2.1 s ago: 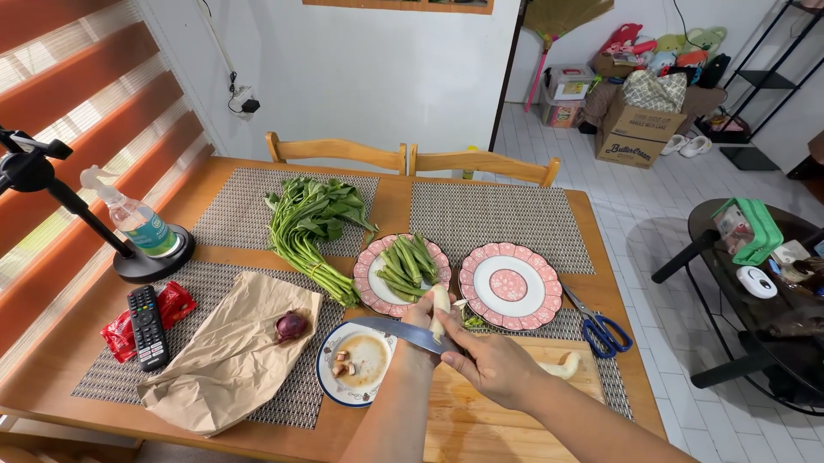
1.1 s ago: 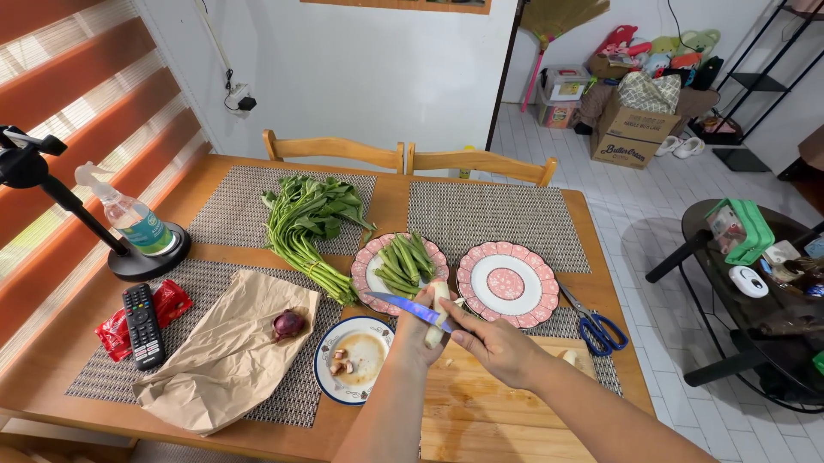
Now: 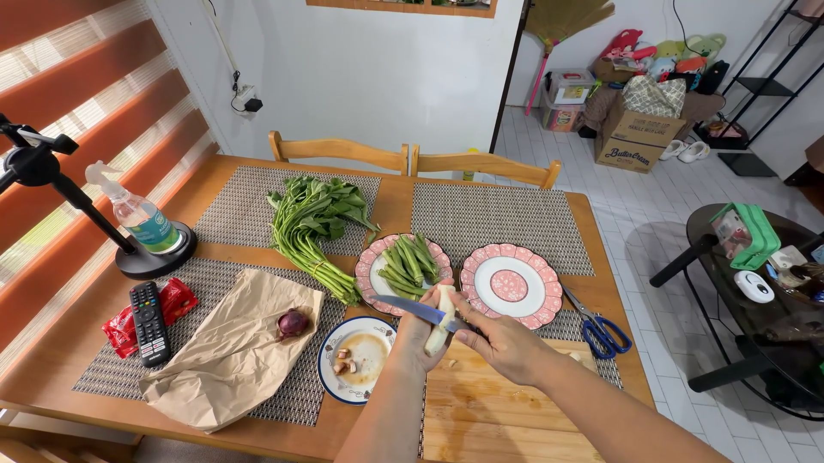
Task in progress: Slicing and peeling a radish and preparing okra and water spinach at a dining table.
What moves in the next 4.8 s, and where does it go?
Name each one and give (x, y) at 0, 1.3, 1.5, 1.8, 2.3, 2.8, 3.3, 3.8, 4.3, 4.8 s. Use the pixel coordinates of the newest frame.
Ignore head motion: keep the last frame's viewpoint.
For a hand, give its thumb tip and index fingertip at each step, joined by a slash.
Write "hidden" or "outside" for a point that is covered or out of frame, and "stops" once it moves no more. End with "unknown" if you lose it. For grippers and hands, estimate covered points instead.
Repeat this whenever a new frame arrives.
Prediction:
kitchen knife: (433, 315) (448, 271) (450, 277) (451, 273) (470, 327) (482, 315) (458, 327) (446, 350) (446, 337) (444, 335)
white radish piece: (442, 319) (429, 322) (420, 325) (414, 323) (412, 319) (434, 319) (457, 329) (458, 333) (457, 337) (456, 339)
left hand: (434, 289)/(448, 280) (424, 297)/(441, 292) (410, 300)/(429, 300) (408, 299)/(425, 299) (403, 299)/(424, 298) (427, 301)/(441, 297) (444, 311)/(458, 308) stops
right hand: (458, 334)/(449, 287) (464, 296)/(460, 271) (470, 309)/(458, 281) (472, 308)/(459, 278) (456, 337)/(457, 320) (472, 306)/(470, 298) (481, 349)/(482, 303) (473, 368)/(469, 319) (476, 358)/(463, 323) (469, 354)/(460, 318)

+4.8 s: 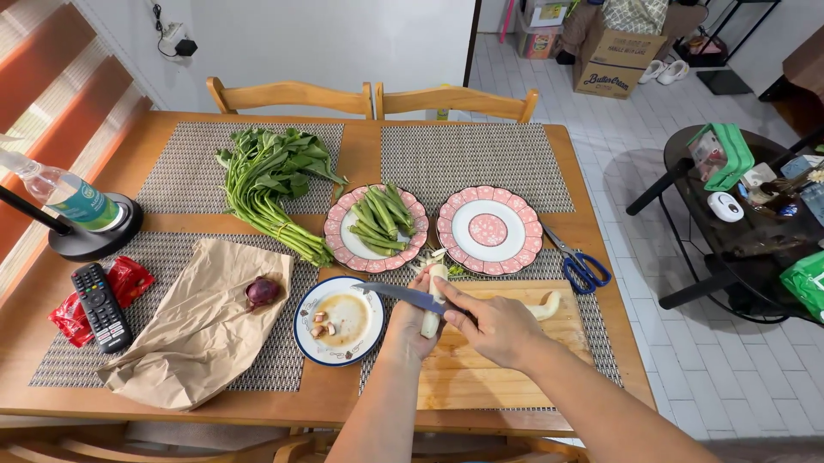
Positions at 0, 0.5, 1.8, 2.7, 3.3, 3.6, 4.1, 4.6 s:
kitchen knife: (420, 300) (423, 298) (433, 261) (418, 265) (416, 244) (425, 247) (427, 235) (424, 237)
white radish piece: (435, 300) (435, 307) (441, 305) (429, 298) (421, 293) (410, 288) (408, 289) (414, 284)
left hand: (422, 275)/(431, 267) (427, 275)/(435, 268) (436, 276)/(445, 269) (422, 272)/(432, 267) (410, 269)/(424, 263) (398, 265)/(415, 260) stops
right hand: (447, 317)/(436, 281) (448, 314)/(440, 274) (459, 290)/(453, 269) (444, 287)/(442, 255) (438, 268)/(437, 266) (443, 270)/(437, 249) (450, 272)/(427, 250) (441, 262)/(448, 231)

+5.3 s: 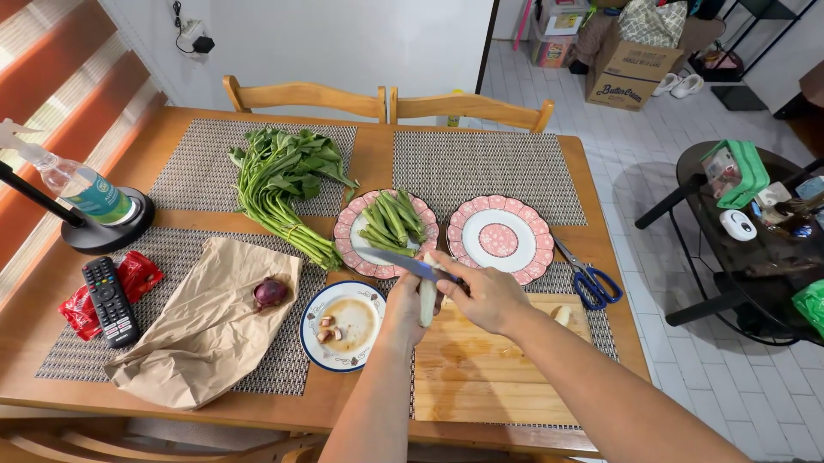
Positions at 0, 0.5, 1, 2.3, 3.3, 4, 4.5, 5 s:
kitchen knife: (420, 268) (423, 257) (419, 254) (503, 282) (532, 267) (483, 274) (424, 325) (422, 309)
white radish piece: (427, 293) (429, 293) (424, 293) (425, 291) hidden (429, 349) stops
curved white radish piece: (561, 316) (561, 316) (561, 316) (516, 320) (495, 299) (443, 282) stops
left hand: (418, 264)/(431, 261) (421, 265)/(431, 256) (415, 265)/(425, 259) (414, 270)/(444, 276) (475, 297)/(484, 298) (431, 261)/(452, 269) stops
right hand: (440, 288)/(435, 252) (446, 279)/(440, 248) (440, 272)/(437, 248) (517, 329)/(522, 278) (515, 280)/(510, 273) (502, 294)/(487, 274) (458, 342)/(443, 277) (451, 330)/(433, 281)

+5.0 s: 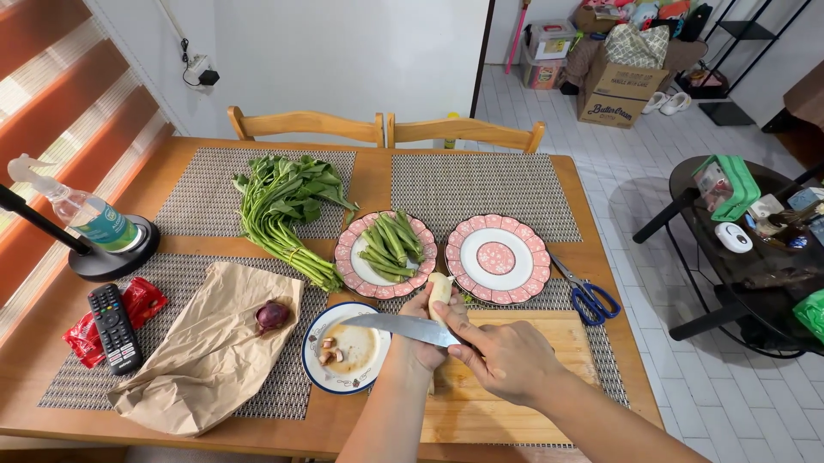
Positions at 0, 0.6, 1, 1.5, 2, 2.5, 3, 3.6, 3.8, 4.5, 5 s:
kitchen knife: (422, 331) (420, 282) (413, 291) (416, 294) (414, 296) (417, 280) (413, 292) (414, 280) (417, 285) (430, 259) (443, 275)
curved white radish piece: (439, 301) (436, 292) (433, 293) (437, 299) (434, 304) (432, 307) (430, 308) (429, 309) (429, 309) (424, 303) (407, 325)
left hand: (431, 282)/(450, 291) (428, 265)/(442, 268) (423, 267)/(437, 271) (426, 274)/(444, 275) (424, 275)/(442, 279) (427, 282)/(443, 284) (422, 282)/(440, 291) (422, 288)/(439, 301) (424, 290)/(439, 303) (416, 292)/(438, 302) (400, 308)/(425, 313)
right hand: (452, 351)/(433, 302) (452, 313)/(439, 276) (445, 314)/(436, 274) (449, 316)/(442, 269) (448, 315)/(436, 277) (450, 308)/(436, 280) (442, 316)/(434, 275) (443, 308)/(436, 269) (446, 307)/(444, 266) (451, 285)/(445, 268) (464, 305)/(445, 282)

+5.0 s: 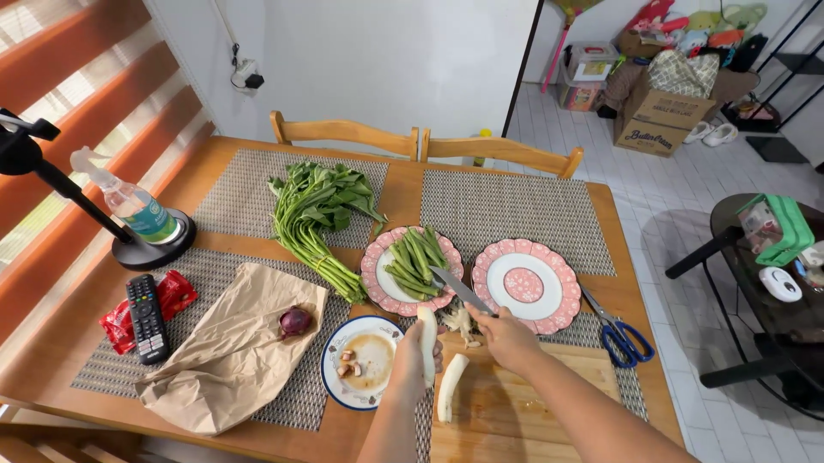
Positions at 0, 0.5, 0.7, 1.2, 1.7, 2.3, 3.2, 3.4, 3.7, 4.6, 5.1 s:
kitchen knife: (466, 295) (470, 289) (469, 289) (430, 352) (426, 349) (425, 345) (433, 301) (431, 303) (432, 299) (445, 284) (447, 279)
curved white radish piece: (427, 345) (430, 326) (428, 327) (437, 317) (442, 318) (443, 323) (450, 309) (452, 311) stops
left hand: (421, 325)/(445, 332) (420, 306)/(439, 312) (416, 305)/(439, 308) (428, 300)/(458, 303) (439, 298)/(465, 303) (436, 305)/(461, 307) (440, 282)/(457, 283) (441, 285)/(458, 285) (439, 291)/(457, 289) (446, 293)/(461, 295) (444, 287)/(460, 298)
right hand: (486, 328)/(468, 302) (489, 327)/(486, 290) (488, 327)/(477, 303) (460, 364)/(451, 311) (458, 365)/(439, 322) (452, 363)/(441, 319) (459, 322)/(456, 299) (458, 326)/(456, 298) (459, 323)/(454, 294) (466, 307)/(473, 273) (466, 304)/(470, 278)

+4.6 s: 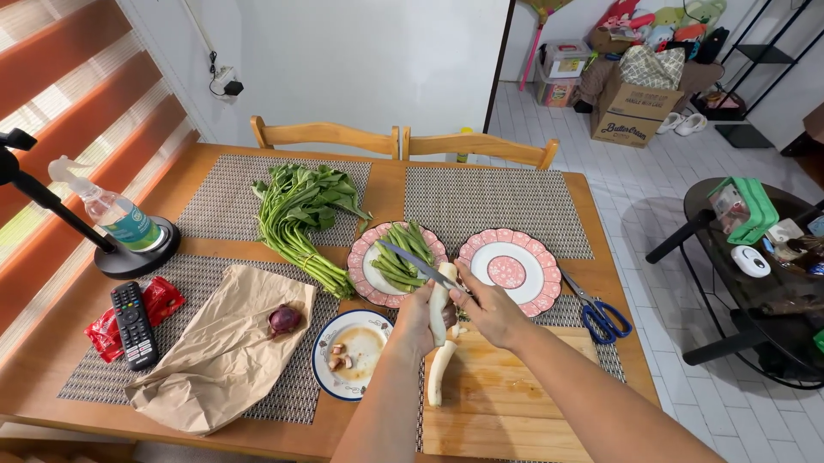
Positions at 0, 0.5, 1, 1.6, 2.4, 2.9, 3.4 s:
kitchen knife: (430, 271) (432, 267) (441, 241) (434, 273) (434, 268) (446, 271) (445, 260)
curved white radish piece: (439, 304) (436, 304) (439, 279) (438, 309) (435, 315) (427, 311) (414, 294)
left hand: (432, 281)/(447, 283) (430, 276)/(446, 286) (432, 253)/(446, 269) (427, 278)/(445, 283) (425, 285)/(442, 278) (412, 286)/(432, 291) (400, 276)/(415, 274)
right hand: (451, 292)/(457, 260) (451, 290)/(454, 266) (458, 271)/(463, 246) (458, 294)/(466, 269) (455, 297)/(457, 274) (463, 304)/(463, 280) (469, 299)/(452, 270)

